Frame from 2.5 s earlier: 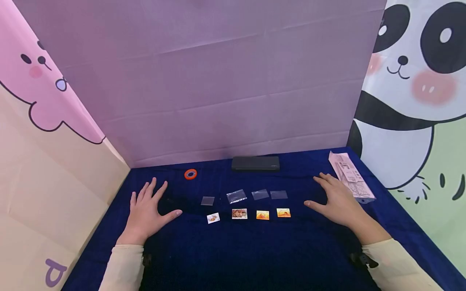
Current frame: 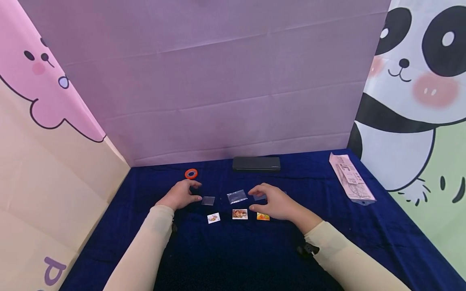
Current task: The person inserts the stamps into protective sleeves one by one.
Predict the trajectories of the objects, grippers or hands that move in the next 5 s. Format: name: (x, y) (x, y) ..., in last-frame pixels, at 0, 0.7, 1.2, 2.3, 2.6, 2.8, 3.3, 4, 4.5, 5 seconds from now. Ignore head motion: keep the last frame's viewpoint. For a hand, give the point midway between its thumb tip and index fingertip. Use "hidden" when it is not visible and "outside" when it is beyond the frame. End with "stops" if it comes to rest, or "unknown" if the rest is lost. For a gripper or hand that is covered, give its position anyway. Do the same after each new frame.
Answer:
small clear plastic sleeve: (208, 200) (208, 200) (207, 199) (198, 201) (192, 205) (189, 209) (179, 212) (172, 210) stops
left hand: (212, 190) (214, 196) (213, 194) (204, 197) (199, 201) (196, 206) (186, 208) (178, 205) stops
right hand: (258, 198) (246, 199) (244, 199) (232, 206) (230, 209) (228, 211) (225, 211) (225, 216) (226, 215) (232, 210)

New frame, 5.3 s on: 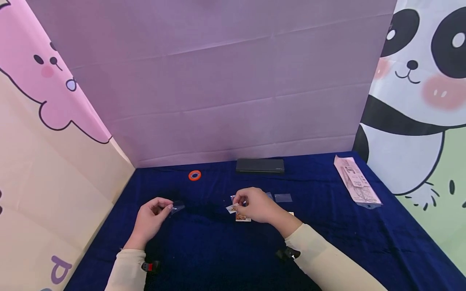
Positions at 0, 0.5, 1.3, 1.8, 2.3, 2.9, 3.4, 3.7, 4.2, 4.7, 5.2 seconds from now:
white stamp with small picture: (232, 209) (237, 199) (252, 181) (258, 175) (258, 174) (256, 174) (254, 173) (254, 174) (251, 174) stops
small clear plastic sleeve: (178, 207) (187, 198) (209, 179) (224, 173) (232, 174) (235, 176) (234, 175) (235, 176) (237, 178) (238, 182) (239, 182)
left hand: (184, 203) (193, 193) (214, 175) (229, 171) (236, 172) (240, 175) (239, 175) (243, 174) stops
right hand: (243, 205) (249, 195) (262, 179) (268, 173) (268, 173) (266, 173) (265, 173) (265, 173) (262, 174) stops

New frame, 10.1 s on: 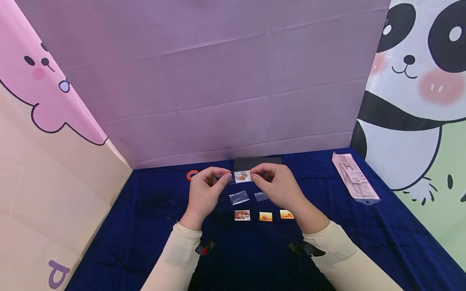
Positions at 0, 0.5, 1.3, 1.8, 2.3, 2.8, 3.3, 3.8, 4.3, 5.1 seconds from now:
white stamp with small picture: (242, 176) (242, 177) (241, 180) (242, 180) (240, 179) (228, 174) (213, 174) (207, 178) (204, 188) (205, 201)
small clear plastic sleeve: (236, 178) (237, 178) (239, 180) (241, 180) (240, 179) (229, 174) (214, 174) (207, 178) (205, 187) (205, 201)
left hand: (239, 173) (240, 174) (242, 175) (244, 176) (242, 175) (232, 170) (218, 170) (212, 174) (209, 184) (209, 196)
right hand: (259, 174) (258, 176) (257, 178) (258, 179) (258, 177) (259, 177) (259, 182) (258, 190) (253, 203) (254, 211)

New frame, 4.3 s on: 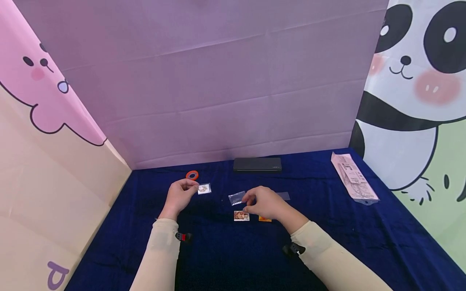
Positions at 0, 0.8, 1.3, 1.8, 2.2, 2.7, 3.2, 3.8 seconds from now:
white stamp with small picture: (204, 188) (205, 201) stops
small clear plastic sleeve: (205, 188) (205, 202) stops
reddish-brown picture stamp: (241, 216) (241, 216) (242, 217) (243, 216) (243, 216) (244, 213) (248, 203) (258, 191)
left hand: (209, 185) (209, 197) (210, 199) (210, 198) (209, 198) (211, 193) (217, 188) (229, 185)
right hand: (252, 204) (253, 212) (253, 213) (255, 211) (254, 211) (257, 209) (260, 199) (268, 186)

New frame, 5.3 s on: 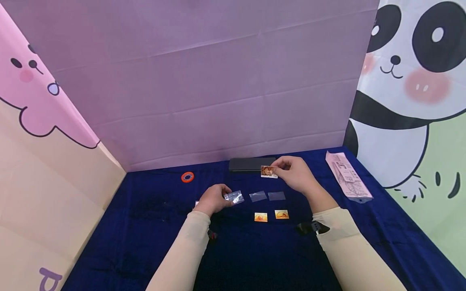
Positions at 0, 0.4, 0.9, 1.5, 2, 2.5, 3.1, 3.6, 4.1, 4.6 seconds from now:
reddish-brown picture stamp: (269, 171) (269, 172) (269, 172) (267, 173) (266, 172) (261, 172) (260, 171) (258, 170) (256, 171) (252, 170)
larger clear plastic sleeve: (234, 197) (234, 197) (233, 195) (230, 191) (227, 187) (226, 181) (224, 179) (225, 174) stops
left hand: (241, 196) (241, 196) (241, 195) (238, 192) (234, 187) (233, 181) (231, 176) (231, 172) stops
right hand: (279, 167) (279, 168) (279, 168) (278, 168) (276, 168) (272, 169) (270, 168) (269, 167) (268, 166) (264, 167)

